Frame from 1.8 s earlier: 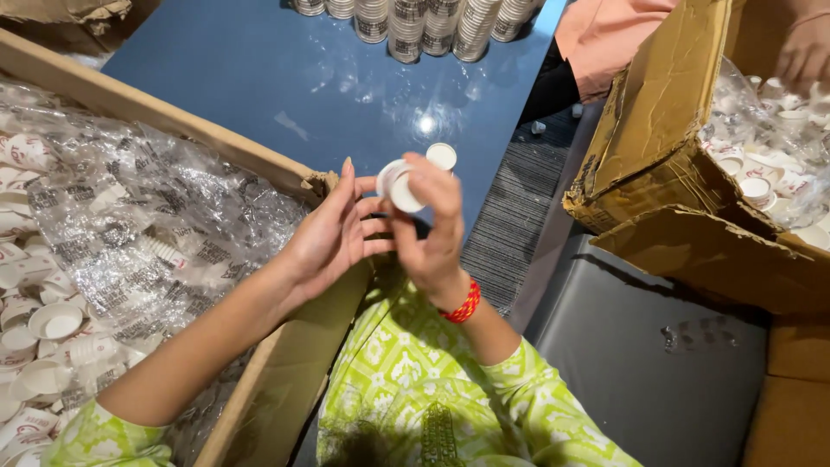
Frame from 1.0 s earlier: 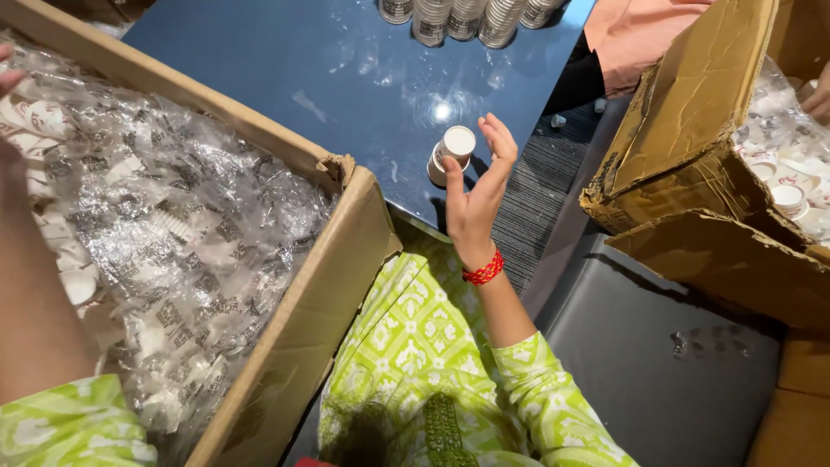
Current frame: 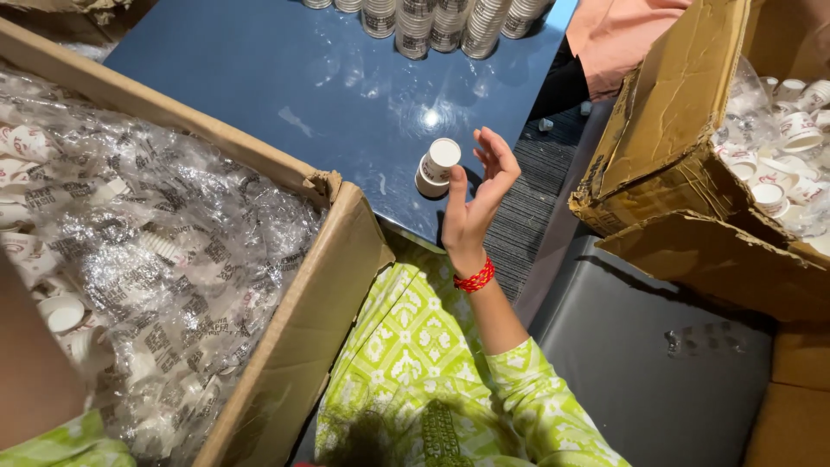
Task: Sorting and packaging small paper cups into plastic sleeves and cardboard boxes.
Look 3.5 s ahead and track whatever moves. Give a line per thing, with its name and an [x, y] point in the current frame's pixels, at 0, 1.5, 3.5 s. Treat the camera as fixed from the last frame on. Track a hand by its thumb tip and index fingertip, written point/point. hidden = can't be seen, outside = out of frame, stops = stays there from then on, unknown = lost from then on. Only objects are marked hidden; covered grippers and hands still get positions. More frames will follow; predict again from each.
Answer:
left hand: [54, 108]/[67, 117] [403, 220]/[407, 186] [251, 176]/[258, 122]
right hand: [455, 166]/[492, 137] [428, 187]/[474, 117] [376, 267]/[436, 202]

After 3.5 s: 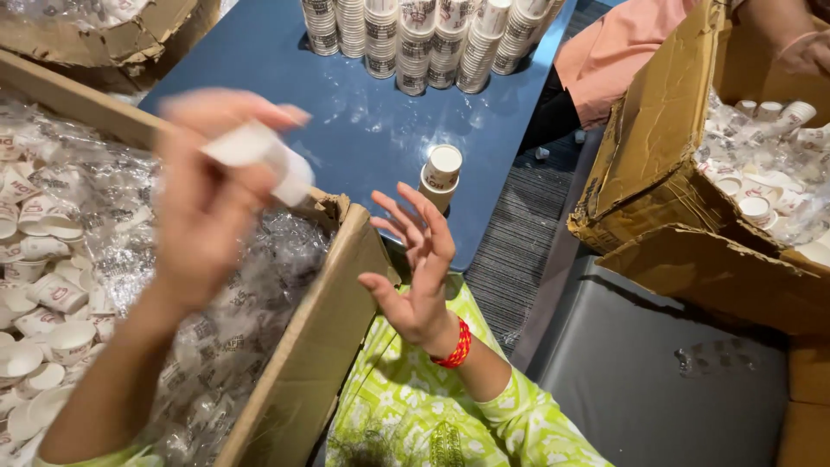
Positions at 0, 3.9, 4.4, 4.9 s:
few nested paper cups: hidden [74, 325] [73, 227] [72, 93]
right hand: [370, 269]/[424, 206] [400, 189]/[425, 155] [403, 184]/[428, 159] [407, 187]/[433, 165]

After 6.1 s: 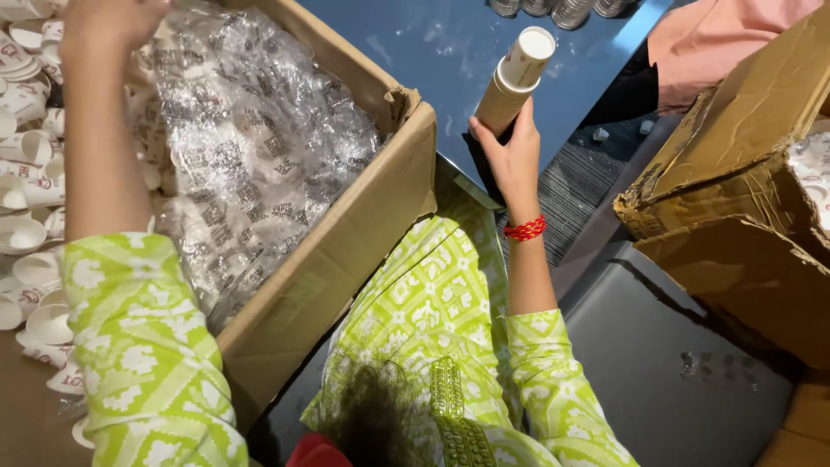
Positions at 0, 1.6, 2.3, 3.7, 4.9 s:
clear plastic sleeve: hidden hidden [548, 308] [606, 244] [558, 219]
right hand: [474, 120]/[506, 90] [510, 148]/[555, 127] [519, 184]/[499, 142] [530, 196]/[540, 188] [540, 169]/[530, 164]

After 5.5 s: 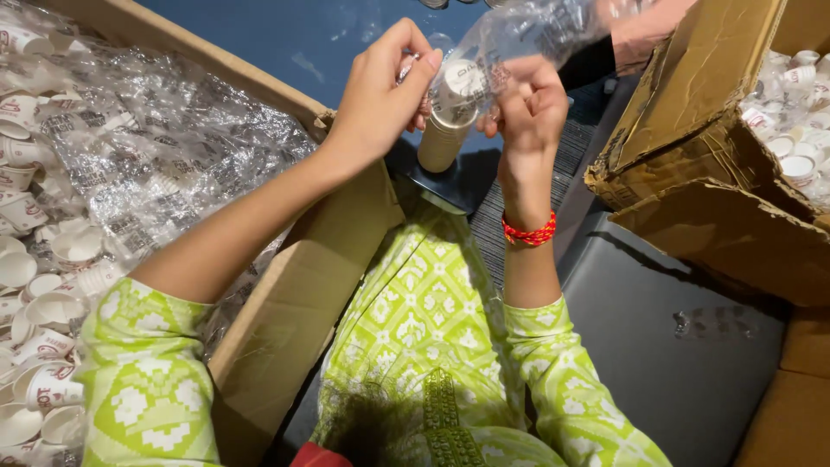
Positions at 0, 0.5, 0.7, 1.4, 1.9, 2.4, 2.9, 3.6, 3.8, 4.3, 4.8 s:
tall stack of paper cups: [450, 117] [450, 117] [450, 117] [501, 139] [384, 149] [454, 173] [431, 185] [451, 222] [453, 221] [454, 178] [428, 166]
clear plastic sleeve: [519, 45] [464, 80] [468, 90] [529, 142] [378, 149] [453, 173] [434, 183] [450, 217] [453, 218] [454, 177] [435, 162]
left hand: [436, 56]/[424, 67] [410, 142]/[411, 137] [413, 145]/[413, 143] [439, 76]/[427, 73] [459, 85]/[444, 79] [464, 99]/[457, 96] [461, 142]/[461, 131] [462, 116]/[456, 123] [463, 108]/[454, 113] [474, 168]/[470, 145] [462, 172]/[481, 98]
right hand: [506, 77]/[499, 79] [470, 134]/[472, 131] [468, 146]/[468, 126] [471, 141]/[469, 110] [488, 120]/[476, 125] [494, 131]/[496, 132] [429, 200]/[451, 173] [496, 137]/[479, 139] [498, 131]/[479, 137] [529, 120]/[513, 123] [522, 122]/[503, 124]

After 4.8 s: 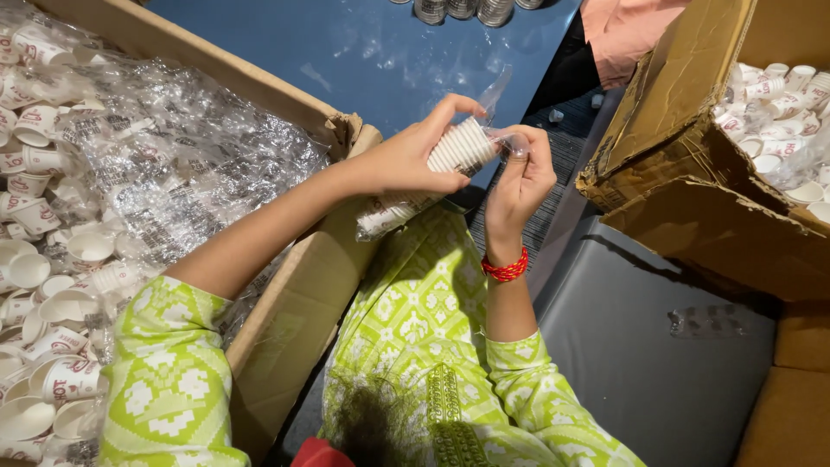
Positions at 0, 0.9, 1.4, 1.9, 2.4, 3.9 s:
tall stack of paper cups: [428, 175] [420, 177] [426, 182] [457, 202] [461, 107] [468, 35]
clear plastic sleeve: [434, 171] [420, 177] [426, 182] [457, 202] [461, 107] [468, 35]
left hand: [461, 182]/[479, 112] [454, 166]/[452, 122] [468, 175]/[462, 122] [458, 140]/[450, 145] [429, 113]/[408, 82] [92, 235]/[30, 217]
right hand: [519, 135]/[500, 136] [457, 148]/[465, 125] [471, 146]/[464, 147] [475, 147]/[472, 124] [434, 142]/[459, 114] [443, 104]/[456, 85]

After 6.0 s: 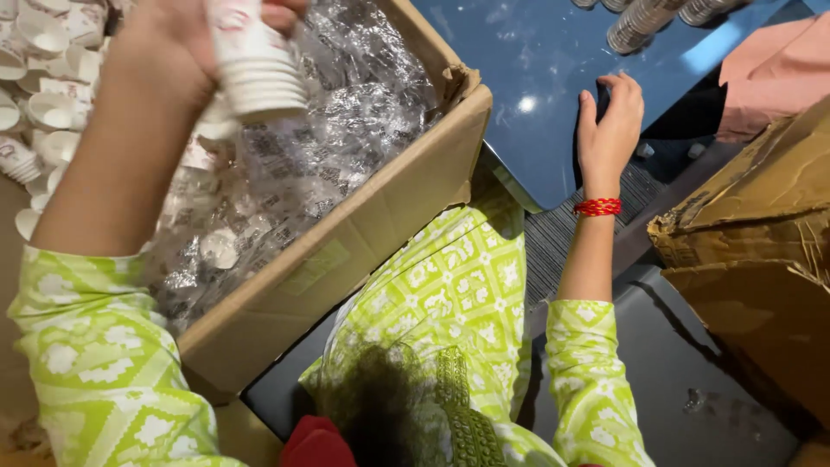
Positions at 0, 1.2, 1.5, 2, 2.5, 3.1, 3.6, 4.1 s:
short stack of paper cups: [255, 58] [555, 139] stops
white paper cup: hidden [607, 97] [612, 149] [637, 119] [554, 124] [559, 134] stops
left hand: outside [599, 121]/[645, 63] [594, 145]/[638, 122] [605, 89]/[678, 60] unknown
right hand: [586, 95]/[606, 82] [553, 143]/[622, 114] [605, 149]/[641, 121] [631, 124]/[703, 91] [533, 127]/[574, 91] [530, 138]/[572, 104] stops

